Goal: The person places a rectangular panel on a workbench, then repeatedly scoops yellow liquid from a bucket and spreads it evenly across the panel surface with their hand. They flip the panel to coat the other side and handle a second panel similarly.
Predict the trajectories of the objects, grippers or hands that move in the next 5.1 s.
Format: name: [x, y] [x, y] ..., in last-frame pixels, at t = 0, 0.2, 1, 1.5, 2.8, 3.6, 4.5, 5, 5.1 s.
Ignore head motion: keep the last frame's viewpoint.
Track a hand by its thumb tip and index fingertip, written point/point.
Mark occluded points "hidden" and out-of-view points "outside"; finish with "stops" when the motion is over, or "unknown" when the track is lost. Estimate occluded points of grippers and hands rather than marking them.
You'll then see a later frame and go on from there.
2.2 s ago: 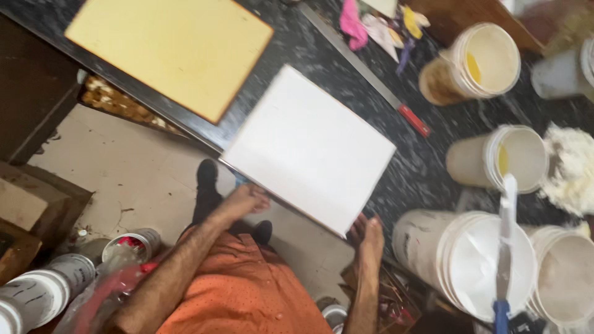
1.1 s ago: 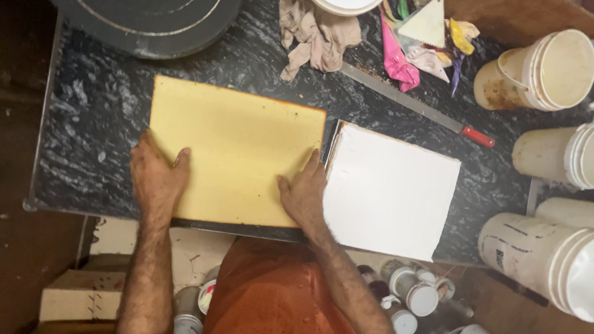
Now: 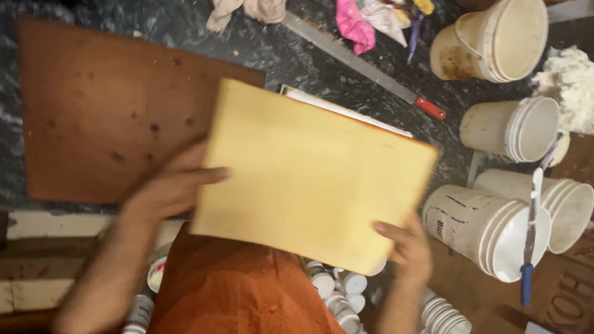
yellow sponge cake sheet: [314, 176] [366, 182] [357, 171] [361, 171] [362, 169] [345, 166] [349, 164] [364, 166] [366, 166]
left hand: [226, 175]/[239, 142] [292, 179]/[299, 148] [292, 169]/[282, 138] [296, 165]/[281, 138] [343, 241]/[350, 193] [256, 221]/[237, 209] [375, 218]/[374, 182] [415, 179]/[410, 141] [411, 174]/[407, 139]
right hand: [378, 228]/[382, 198] [418, 232]/[426, 204] [411, 211]/[416, 184] [415, 211]/[423, 181] [415, 232]/[431, 218] [379, 229]/[412, 214] [378, 231]/[397, 210] stops

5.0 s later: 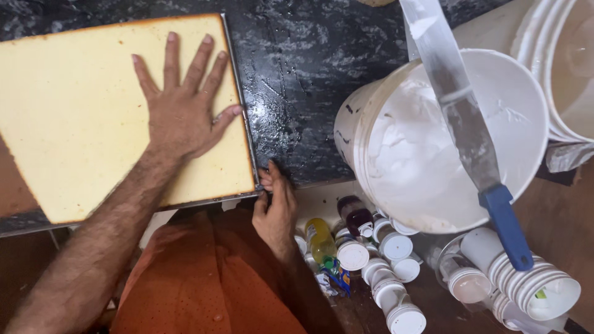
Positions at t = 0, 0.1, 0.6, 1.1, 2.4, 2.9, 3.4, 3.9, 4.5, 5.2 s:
yellow sponge cake sheet: [125, 119] [127, 118] [134, 117] [132, 119] [129, 113] [122, 112] [121, 126] [109, 127] [73, 136] [56, 206]
left hand: [243, 109]/[224, 54] [240, 103]/[217, 53] [235, 99]/[199, 50] [245, 99]/[228, 57] [253, 183]/[239, 105] [262, 160]/[238, 106] [142, 127]/[100, 73] [107, 132]/[66, 79] outside [22, 331]/outside
right hand: [265, 195]/[273, 162] [265, 194]/[272, 160] [245, 189]/[265, 144] [276, 156]/[284, 124] [265, 170]/[254, 124] [369, 242]/[448, 226] [257, 96]/[227, 51] [205, 44]/[195, 29] [74, 60]/[63, 66] [125, 230]/[129, 225]

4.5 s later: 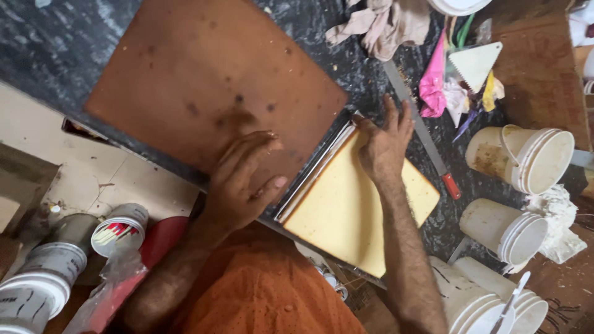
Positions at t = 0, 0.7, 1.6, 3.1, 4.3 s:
yellow sponge cake sheet: [362, 199] [348, 252] [373, 255] [400, 251] [406, 241]
left hand: [283, 175]/[274, 140] [183, 300]/[162, 286] [280, 282]/[285, 270] [343, 237]/[366, 190] [360, 226]/[376, 185]
right hand: [370, 134]/[354, 121] [275, 245]/[276, 240] outside [347, 285]/[386, 272] [364, 302]/[387, 288]

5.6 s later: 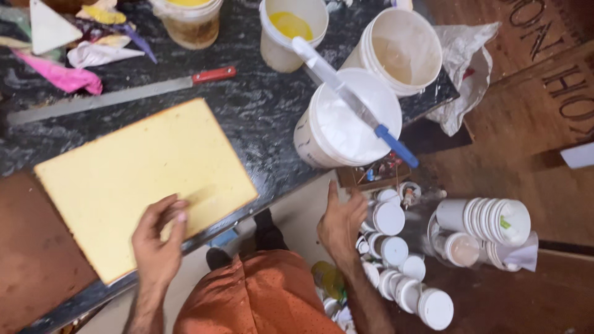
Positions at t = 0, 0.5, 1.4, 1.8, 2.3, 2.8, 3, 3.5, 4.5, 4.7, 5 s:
yellow sponge cake sheet: [147, 186] [147, 186] [147, 186] [147, 186] [147, 186] [155, 190] [167, 184] [171, 173] [177, 167] stops
brown sponge cake sheet: [37, 250] [37, 250] [37, 250] [37, 250] [37, 250] [37, 250] [37, 250] [37, 250] outside outside [1, 280]
small white bucket of yellow syrup: [293, 30] [293, 30] [263, 88] [258, 115] [274, 112] [274, 112] [280, 111] [298, 105] [302, 96] stops
large white bucket of cream: [349, 121] [349, 121] [369, 142] [379, 14] outside outside stops
blue-handled palette knife: [355, 102] [355, 102] [374, 108] outside outside outside stops
left hand: [182, 217]/[175, 200] [282, 55]/[267, 53] [250, 113]/[232, 101] [251, 154]/[237, 137] [142, 280]/[104, 292] [156, 267]/[99, 287] [174, 262]/[110, 272] [144, 271]/[113, 252] [48, 263]/outside [39, 262]/outside outside
right hand: [334, 212]/[336, 179] [377, 203]/[383, 183] [411, 167]/[402, 149] [419, 48]/[402, 33] [349, 7]/[340, 16] [336, 39]/[338, 47] [307, 94]/[311, 89] [322, 86]/[325, 78] [291, 103]/[290, 87] [268, 103]/[268, 86] [273, 108]/[271, 90]

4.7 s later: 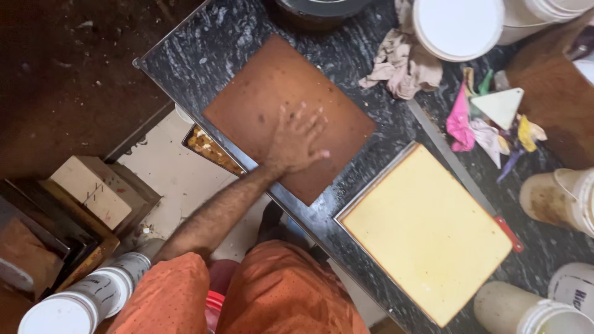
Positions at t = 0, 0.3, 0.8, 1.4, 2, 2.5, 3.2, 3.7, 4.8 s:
yellow sponge cake sheet: [425, 232] [425, 232] [425, 232] [425, 232] [425, 232] [433, 218] [425, 212] [429, 216] [432, 220]
small clear plastic cup: hidden hidden hidden hidden [562, 328] [569, 331] outside [562, 327] outside
left hand: [328, 154]/[324, 117] [299, 115]/[277, 79] [326, 154]/[316, 112] [368, 165]/[371, 136] [364, 196]/[363, 172] [368, 209]/[362, 182] [363, 215]/[358, 183] [365, 224]/[362, 186] [372, 241]/[374, 195]
right hand: [527, 295]/[544, 289] [525, 301]/[541, 294] [549, 326]/[562, 319] [557, 332]/[566, 321] [554, 321]/[558, 307] [559, 331]/[561, 314] outside [552, 328]/[551, 309] outside

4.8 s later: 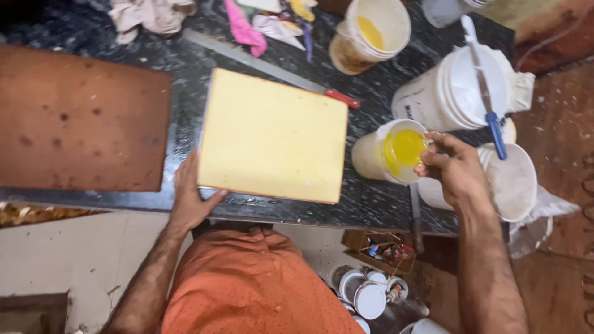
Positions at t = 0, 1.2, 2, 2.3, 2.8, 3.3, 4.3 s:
small clear plastic cup: [408, 148] [248, 91] [271, 45] [328, 64] [386, 87] [309, 57] [379, 92]
left hand: [227, 192]/[195, 152] [230, 150]/[198, 102] [248, 115]/[205, 72] [290, 135]/[258, 81] [335, 180]/[331, 126] [255, 120]/[215, 76] [334, 192]/[335, 137]
right hand: [424, 157]/[424, 138] [262, 84]/[262, 76] [289, 42]/[290, 32] [346, 63]/[348, 52] [404, 88]/[405, 77] [327, 56]/[329, 45] [394, 92]/[396, 83]

